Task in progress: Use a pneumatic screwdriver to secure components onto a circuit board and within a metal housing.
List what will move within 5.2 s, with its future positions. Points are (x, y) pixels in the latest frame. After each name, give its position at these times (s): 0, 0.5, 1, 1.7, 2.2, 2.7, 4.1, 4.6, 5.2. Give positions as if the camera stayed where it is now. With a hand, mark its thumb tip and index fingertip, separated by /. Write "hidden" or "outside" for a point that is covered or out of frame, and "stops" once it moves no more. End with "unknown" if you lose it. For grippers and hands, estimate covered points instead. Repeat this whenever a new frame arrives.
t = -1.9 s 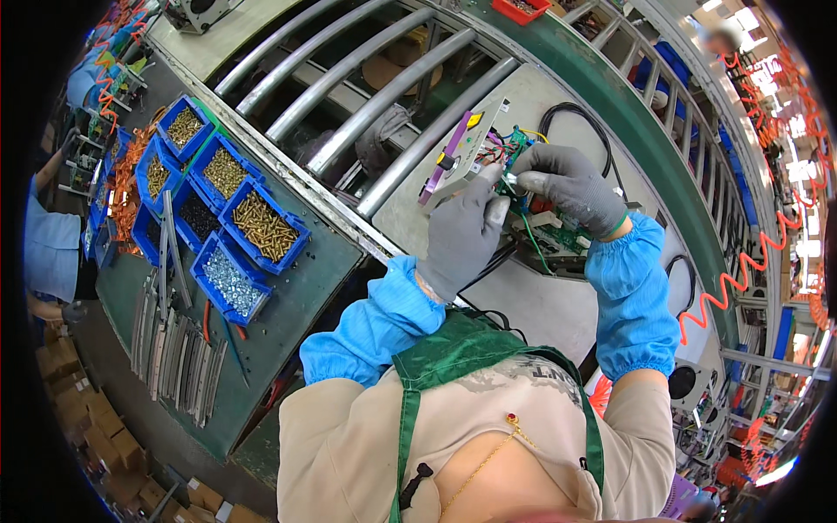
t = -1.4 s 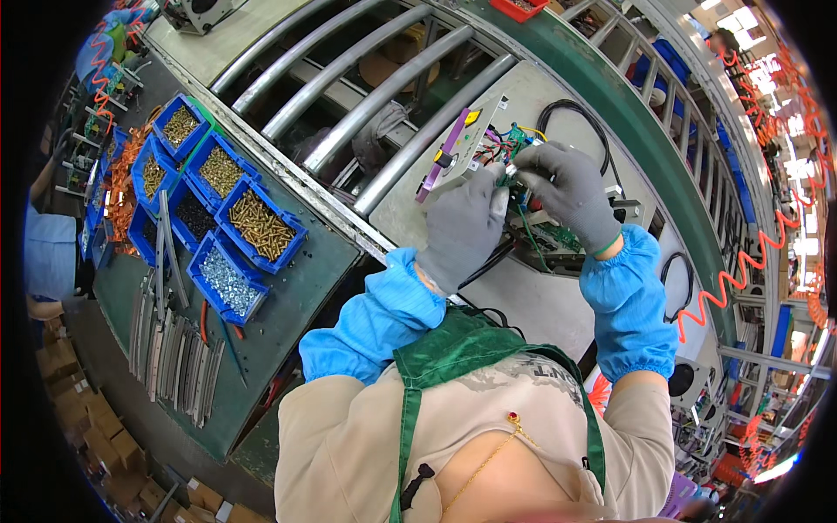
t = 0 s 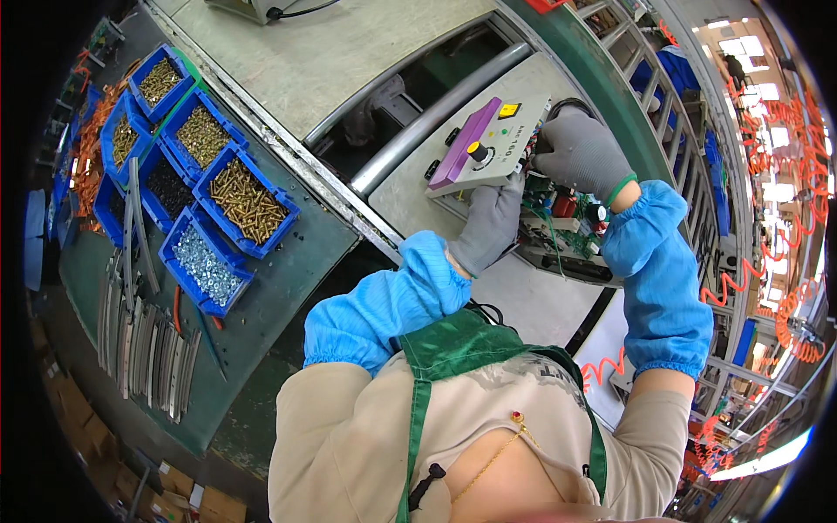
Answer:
black-sleeved red cable with white connector: hidden (483, 264) (532, 301) (566, 301) (580, 316) (582, 283) (567, 259) (570, 254) (568, 220)
left hand: (511, 175)/(516, 166) (477, 244)/(473, 220) (518, 338)/(507, 292) (523, 323)/(546, 313) (560, 319)/(582, 310) (541, 225)/(545, 197) (535, 208)/(542, 204) (548, 186)/(553, 178) (547, 232)/(538, 216)
right hand: (543, 159)/(551, 150) (583, 210)/(582, 198) (516, 279)/(516, 248) (551, 320)/(540, 297) (573, 318)/(542, 305) (572, 282)/(557, 273) (552, 266)/(553, 251) (559, 259)/(557, 245) (561, 228)/(560, 216)

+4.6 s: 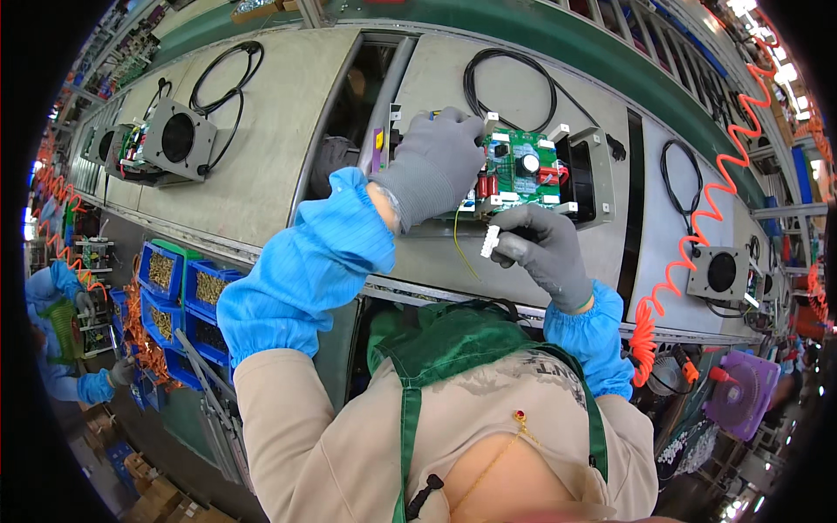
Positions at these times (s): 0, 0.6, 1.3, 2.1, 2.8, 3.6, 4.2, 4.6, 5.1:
pneumatic screwdriver: hidden hidden hidden hidden hidden hidden (556, 350) (485, 364) (482, 362)
black-sleeved red cable with white connector: (492, 239) (464, 212) (459, 195) (471, 204) (481, 202) stops
left hand: (464, 173)/(469, 160) (464, 229)/(457, 215) (472, 223)/(470, 217) (471, 209)/(478, 194) (485, 207)/(476, 202) (474, 279)/(475, 266) (528, 367)/(531, 341) (444, 349)/(442, 334) (264, 297)/(263, 290)
right hand: (501, 242)/(494, 228) (484, 212)/(481, 199) (477, 185)/(475, 176) (482, 179)/(480, 169) (487, 178)/(506, 175) (587, 334)/(600, 317) (572, 366)/(578, 334) (508, 370)/(482, 360) (505, 358)/(472, 351)

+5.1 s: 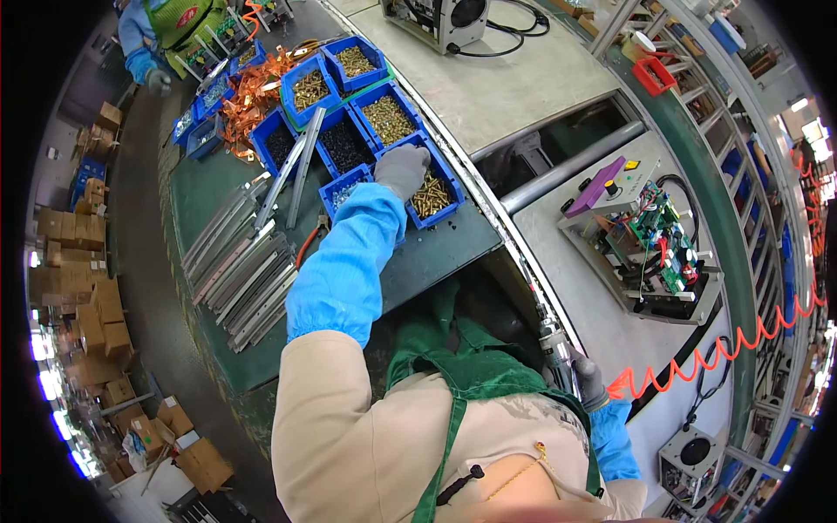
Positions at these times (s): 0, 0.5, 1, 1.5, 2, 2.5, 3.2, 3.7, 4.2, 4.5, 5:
pneumatic screwdriver: (558, 360) (553, 335) (546, 334) (539, 337) (531, 311) (570, 337) (566, 335) (558, 324) (558, 325) (554, 321) (600, 367)
long flat metal bar: hidden hidden hidden hidden hidden hidden (308, 166) (266, 75) (335, 165) (327, 181) (343, 118)
brass screw: hidden hidden (517, 235) (512, 236) (498, 199) (567, 221) (557, 224) (543, 217) (542, 219) (535, 217) (614, 251)
left hand: (423, 169)/(425, 164) (479, 213)/(484, 203) (506, 216)/(516, 221) (508, 220)/(520, 227) (308, 173)/(300, 169) (296, 152)/(288, 151) (268, 155)/(265, 154) (257, 128)/(251, 127) (317, 198)/(286, 169) (312, 199)/(310, 184) (359, 139)/(343, 114)
right hand: (587, 364)/(550, 348) (561, 372)/(558, 313) (537, 374)/(553, 310) (547, 376)/(542, 311) (536, 344)/(535, 291) (567, 372)/(576, 315) (566, 364)/(572, 315) (557, 353)/(566, 304) (557, 352)/(564, 306) (555, 349)/(563, 304) (596, 405)/(605, 347)

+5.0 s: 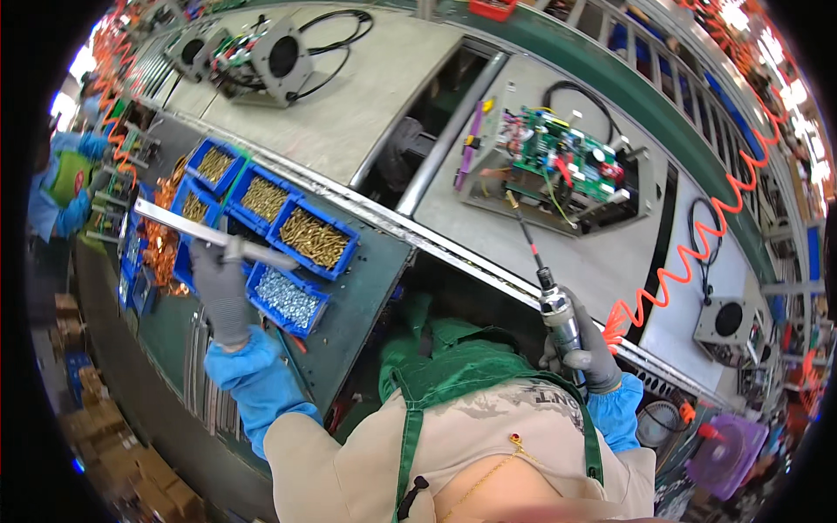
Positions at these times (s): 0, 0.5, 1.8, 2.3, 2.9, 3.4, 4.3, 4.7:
pneumatic screwdriver: (558, 318) (630, 345) (645, 352) (626, 345) (609, 328) (605, 323) (606, 318) (619, 306)
long flat metal bar: (213, 235) (461, 237) (579, 175) (570, 172) stops
brass screw: (511, 200) (647, 224) (687, 226) (658, 225) (632, 214) (625, 209) (623, 205) hidden
left hand: (235, 244)/(214, 229) (466, 243)/(469, 231) (595, 191)/(625, 182) (587, 186)/(609, 175) (600, 185)/(619, 178) (601, 190)/(620, 185) (602, 187)/(622, 187) (601, 194)/(617, 190)
right hand: (567, 360)/(560, 291) (636, 381)/(625, 329) (647, 397)/(640, 335) (639, 390)/(622, 328) (617, 359)/(609, 310) (611, 348)/(608, 302) (606, 342)/(616, 297) (636, 328)/(618, 293)

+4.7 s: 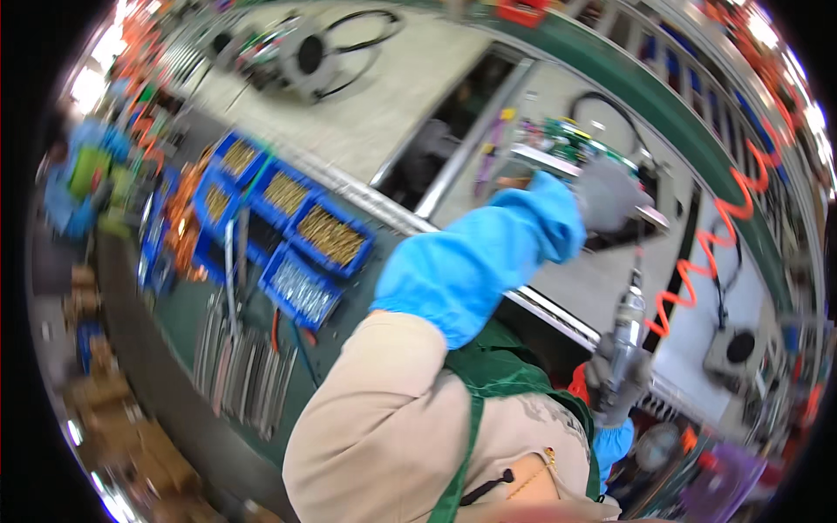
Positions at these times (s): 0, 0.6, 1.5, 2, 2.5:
pneumatic screwdriver: (628, 329) (622, 332) (615, 331) stops
left hand: (619, 212)/(637, 208) (296, 283)/(290, 276) (472, 212)/(484, 208) (631, 180)/(632, 174) (633, 201)/(645, 198)
right hand: (642, 354)/(629, 315) (647, 354)/(617, 327) (631, 359)/(622, 314) stops

